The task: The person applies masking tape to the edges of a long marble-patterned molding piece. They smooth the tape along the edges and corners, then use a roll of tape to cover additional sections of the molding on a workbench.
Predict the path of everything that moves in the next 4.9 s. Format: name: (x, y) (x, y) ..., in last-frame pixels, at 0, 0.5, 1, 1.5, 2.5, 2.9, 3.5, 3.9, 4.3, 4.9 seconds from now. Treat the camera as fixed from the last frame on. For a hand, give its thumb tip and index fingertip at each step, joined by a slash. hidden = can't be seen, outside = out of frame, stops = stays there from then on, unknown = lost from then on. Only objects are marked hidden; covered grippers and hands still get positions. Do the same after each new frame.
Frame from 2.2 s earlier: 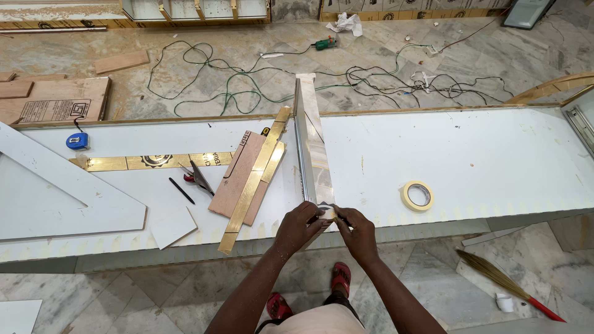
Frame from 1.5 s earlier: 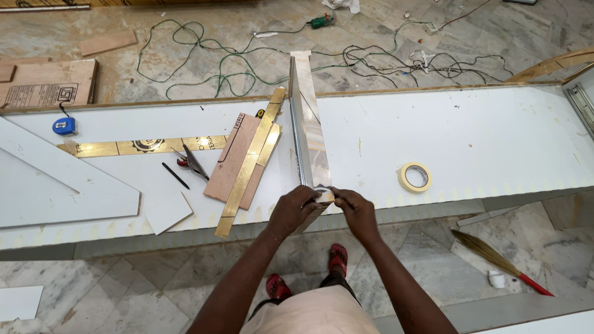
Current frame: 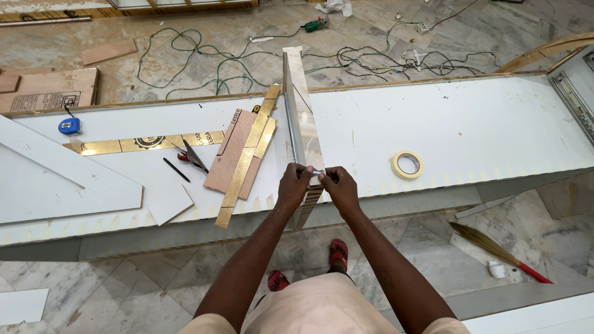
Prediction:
long marble-patterned molding strip: (303, 111) (303, 114) (303, 117) (303, 118) (304, 121) stops
left hand: (310, 169)/(304, 174) (314, 157)/(299, 152) (309, 148)/(295, 134) (308, 151)/(297, 134) (307, 152)/(294, 140) (309, 155)/(295, 143) (323, 129)/(302, 113) stops
right hand: (319, 173)/(323, 173) (317, 168)/(326, 168) (318, 162)/(313, 145) (320, 163)/(311, 147) (302, 93)/(295, 80) (300, 86)/(293, 75) (291, 95)/(291, 75) (286, 91)/(286, 72) (292, 88)/(297, 70) (293, 96)/(290, 80)

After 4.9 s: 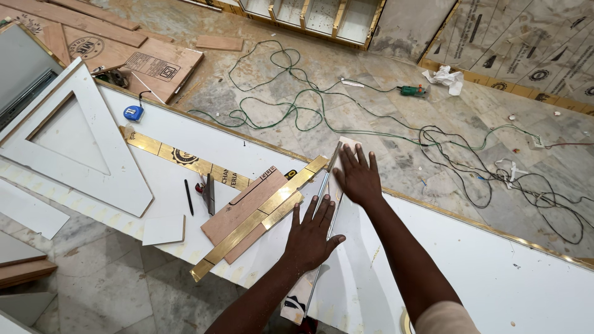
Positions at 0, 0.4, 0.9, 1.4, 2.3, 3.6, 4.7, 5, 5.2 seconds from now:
left hand: (344, 236)/(331, 204) (343, 235)/(330, 203) (344, 236)/(330, 202) (344, 229)/(325, 195) (310, 254)/(306, 237) (323, 217)/(314, 211) (292, 293)/(290, 270) (295, 287)/(292, 264) (295, 290)/(292, 266)
right hand: (336, 170)/(342, 149) (328, 185)/(336, 160) (334, 155)/(347, 134) (329, 173)/(342, 150) (303, 280)/(314, 248) (326, 215)/(349, 198) (298, 289)/(321, 269) stops

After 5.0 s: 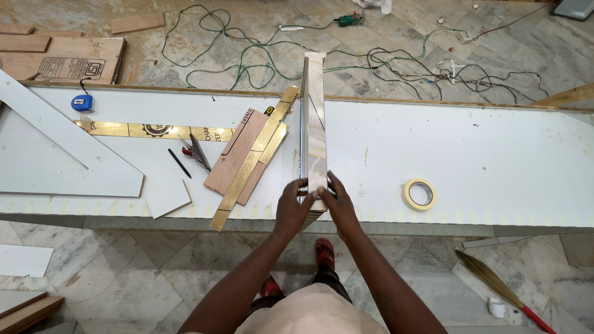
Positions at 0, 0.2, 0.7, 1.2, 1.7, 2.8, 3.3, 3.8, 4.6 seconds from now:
long marble-patterned molding strip: (316, 127) (318, 127) (317, 131) (316, 135) (316, 138) stops
left hand: (316, 194)/(306, 181) (317, 197)/(306, 182) (318, 200)/(304, 181) (317, 160)/(300, 149) (317, 123)/(300, 115) (317, 87)/(316, 71) (317, 86)/(312, 70) (318, 89)/(312, 71) (317, 87)/(314, 74)
right hand: (320, 188)/(330, 172) (322, 191)/(331, 176) (323, 197)/(330, 184) (322, 160)/(333, 153) (321, 123)/(330, 122) (320, 84)/(320, 68) (320, 84)/(325, 67) (319, 84)/(321, 67) (317, 85)/(318, 72)

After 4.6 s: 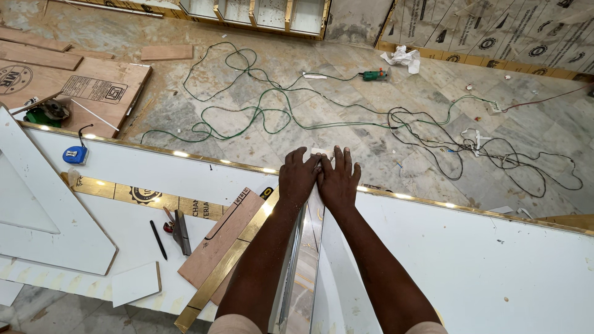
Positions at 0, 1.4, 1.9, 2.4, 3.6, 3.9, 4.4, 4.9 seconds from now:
left hand: (319, 169)/(318, 154) (318, 166)/(314, 156) (318, 165)/(305, 155) (319, 166)/(314, 157) (321, 168)/(316, 144) (320, 166)/(320, 146) (318, 160)/(307, 161) (319, 161)/(311, 168)
right hand: (319, 170)/(323, 153) (323, 168)/(332, 151) (321, 167)/(338, 163) (321, 168)/(335, 159) (321, 167)/(328, 148) (320, 168)/(326, 150) (332, 162)/(341, 162) (320, 160)/(327, 170)

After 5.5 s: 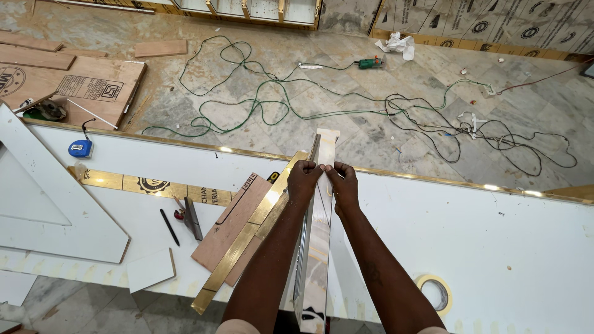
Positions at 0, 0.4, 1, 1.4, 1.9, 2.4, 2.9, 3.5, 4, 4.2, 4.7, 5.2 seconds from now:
long marble-patterned molding strip: (320, 225) (317, 224) (323, 231) (325, 248) (315, 266) (314, 279) (308, 295) (304, 316) stops
left hand: (323, 167)/(314, 166) (320, 195)/(307, 189) (318, 294)/(303, 268) outside/(314, 330) outside/(303, 323) outside/(306, 321) outside/(302, 314) (310, 330)/(308, 317) (317, 323)/(313, 311) stops
right hand: (329, 167)/(334, 164) (326, 192)/(332, 189) (324, 292)/(333, 269) outside/(331, 318) outside outside/(334, 320) outside/(337, 317) (338, 327)/(340, 307) (333, 321)/(340, 305) (335, 323)/(341, 304) (333, 321)/(342, 302) (334, 323)/(346, 303)

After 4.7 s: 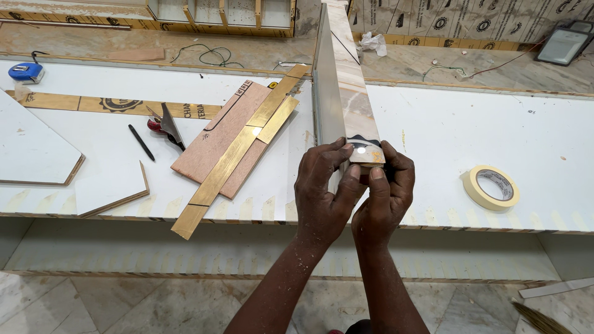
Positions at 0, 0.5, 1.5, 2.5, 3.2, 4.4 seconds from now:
left hand: (353, 168)/(350, 153) (353, 167)/(353, 153) (353, 168)/(353, 158) (354, 170)/(359, 165) (354, 175)/(354, 156) (364, 191)/(361, 166)
right hand: (379, 171)/(384, 149) (381, 172)/(390, 146) (376, 171)/(378, 152) (361, 169)/(366, 162) (353, 174)/(366, 159) (356, 185)/(376, 165)

